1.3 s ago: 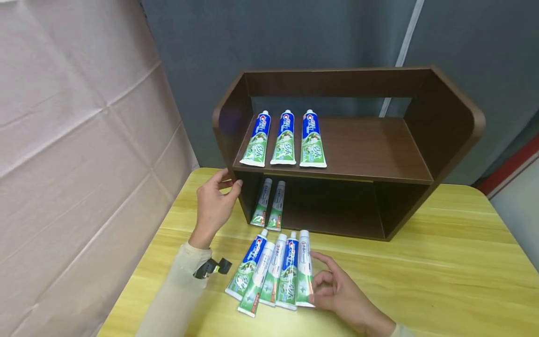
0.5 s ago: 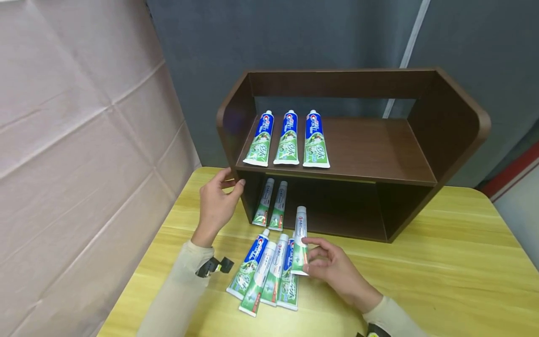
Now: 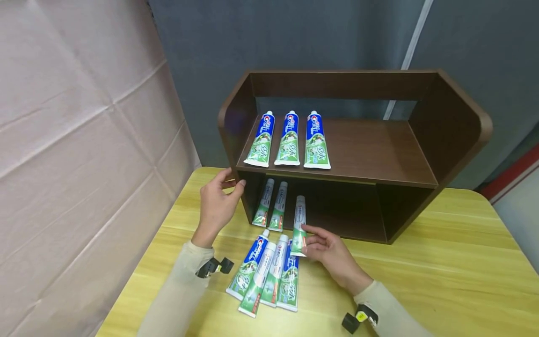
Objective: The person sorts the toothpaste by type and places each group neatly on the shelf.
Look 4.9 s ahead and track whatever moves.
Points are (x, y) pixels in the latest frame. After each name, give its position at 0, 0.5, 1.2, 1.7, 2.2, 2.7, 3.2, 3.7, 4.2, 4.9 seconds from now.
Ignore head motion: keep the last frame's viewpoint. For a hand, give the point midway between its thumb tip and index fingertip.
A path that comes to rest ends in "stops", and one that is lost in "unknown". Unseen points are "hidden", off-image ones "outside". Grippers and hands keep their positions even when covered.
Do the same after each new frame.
slim white and green toothpaste tube: (299, 227) (300, 216) (300, 209) stops
blue and green Crest toothpaste tube: (290, 274) (290, 274) (290, 274) (290, 274) (290, 274) (290, 274) (290, 274) (290, 274) (290, 277) (289, 287)
right hand: (302, 241) (304, 230) (305, 227) (305, 228) (309, 230) (306, 236) (300, 251) (294, 255) (293, 254) (292, 261)

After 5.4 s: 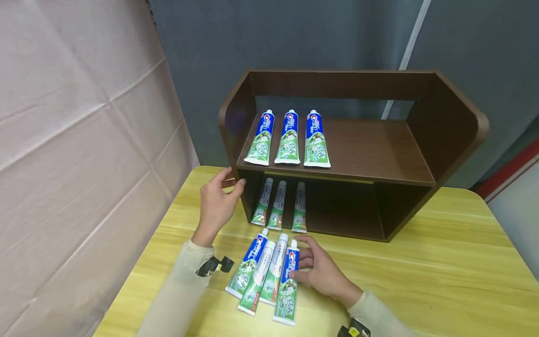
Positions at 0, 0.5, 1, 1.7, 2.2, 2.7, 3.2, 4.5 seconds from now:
blue and green Crest toothpaste tube: (289, 285) (294, 283) (305, 284) (318, 272) (333, 258) (351, 227) (362, 189) (356, 136)
right hand: (291, 258) (294, 256) (304, 254) (322, 236) (340, 218) (359, 187) (371, 150) (359, 104)

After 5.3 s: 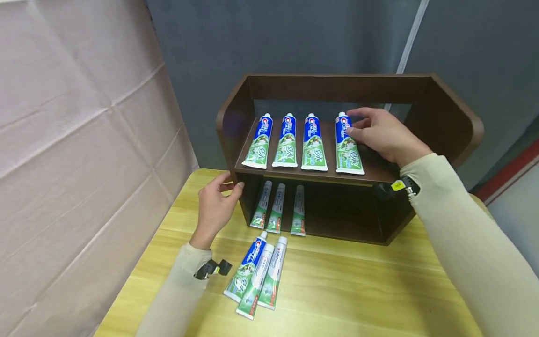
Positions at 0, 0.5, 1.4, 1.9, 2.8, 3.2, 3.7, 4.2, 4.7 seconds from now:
right hand: (348, 120) (350, 122) (355, 135) (347, 163) (303, 235) (291, 258) (283, 266) (276, 273) (269, 280)

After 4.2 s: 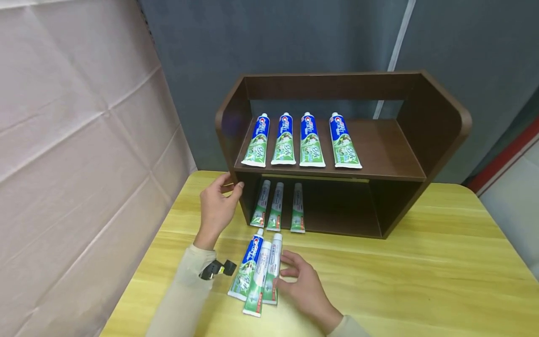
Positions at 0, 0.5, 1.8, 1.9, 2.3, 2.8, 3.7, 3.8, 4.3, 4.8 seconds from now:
slim white and green toothpaste tube: (273, 269) (272, 268) (282, 264) (285, 263) (296, 258) (302, 253) (310, 243) (312, 242) (320, 233) (321, 223)
right hand: (278, 269) (271, 276) (281, 273) (283, 272) (294, 267) (302, 261) (313, 259) (314, 258) (324, 246) (326, 236)

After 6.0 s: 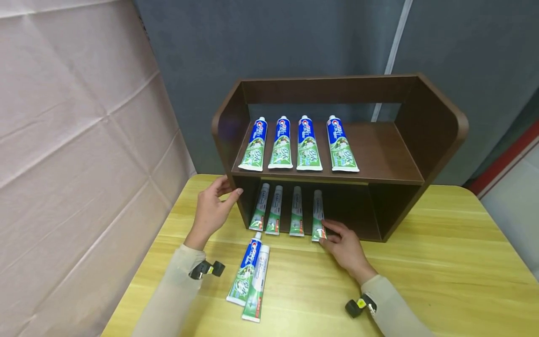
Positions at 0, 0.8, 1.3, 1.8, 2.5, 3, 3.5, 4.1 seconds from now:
slim white and green toothpaste tube: (258, 283) (258, 283) (258, 283) (258, 283) (258, 283) (257, 283) (258, 283) (269, 273)
right hand: (322, 233) (324, 234) (317, 239) (295, 246) (265, 261) (261, 263) (260, 263) (269, 252)

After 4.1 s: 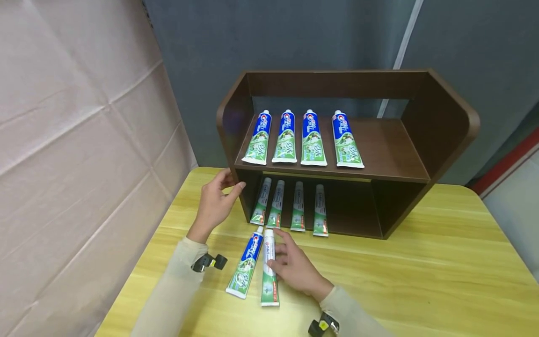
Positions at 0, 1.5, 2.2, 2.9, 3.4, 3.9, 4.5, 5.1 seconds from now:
slim white and green toothpaste tube: (269, 268) (308, 250) (329, 247) (343, 235) (343, 230) (344, 224) (345, 214) (345, 211)
right hand: (270, 247) (308, 252) (331, 254) (346, 244) (348, 243) (346, 240) (348, 231) (351, 229)

